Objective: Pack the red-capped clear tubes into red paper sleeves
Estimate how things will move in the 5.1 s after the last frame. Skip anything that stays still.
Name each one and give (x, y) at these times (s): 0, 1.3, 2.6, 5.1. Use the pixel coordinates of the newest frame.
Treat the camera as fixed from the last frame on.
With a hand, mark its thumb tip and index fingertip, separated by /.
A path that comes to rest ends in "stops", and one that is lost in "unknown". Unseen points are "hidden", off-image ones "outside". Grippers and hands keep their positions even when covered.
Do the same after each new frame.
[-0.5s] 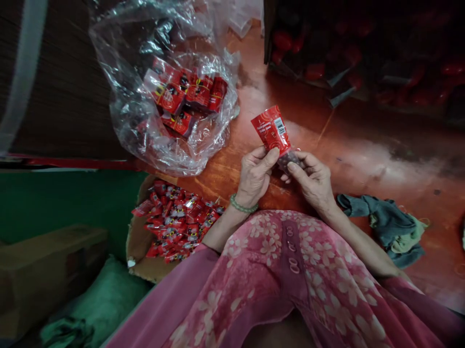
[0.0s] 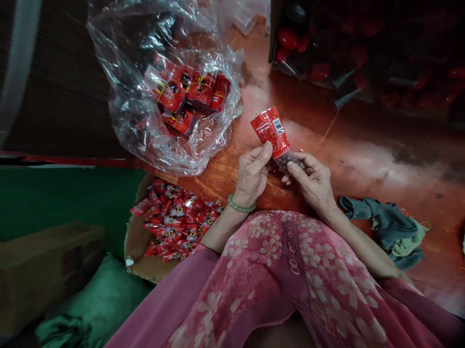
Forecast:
red-capped clear tube: (286, 159) (288, 164) (335, 149) (346, 185)
red printed sleeve: (270, 131) (264, 119) (277, 126) (304, 192)
left hand: (273, 141)/(279, 155) (265, 125)/(274, 131) (281, 132)/(276, 146) (322, 188)/(306, 187)
right hand: (286, 164)/(283, 158) (285, 176)/(288, 163) (317, 158)/(318, 149) (307, 183)/(317, 184)

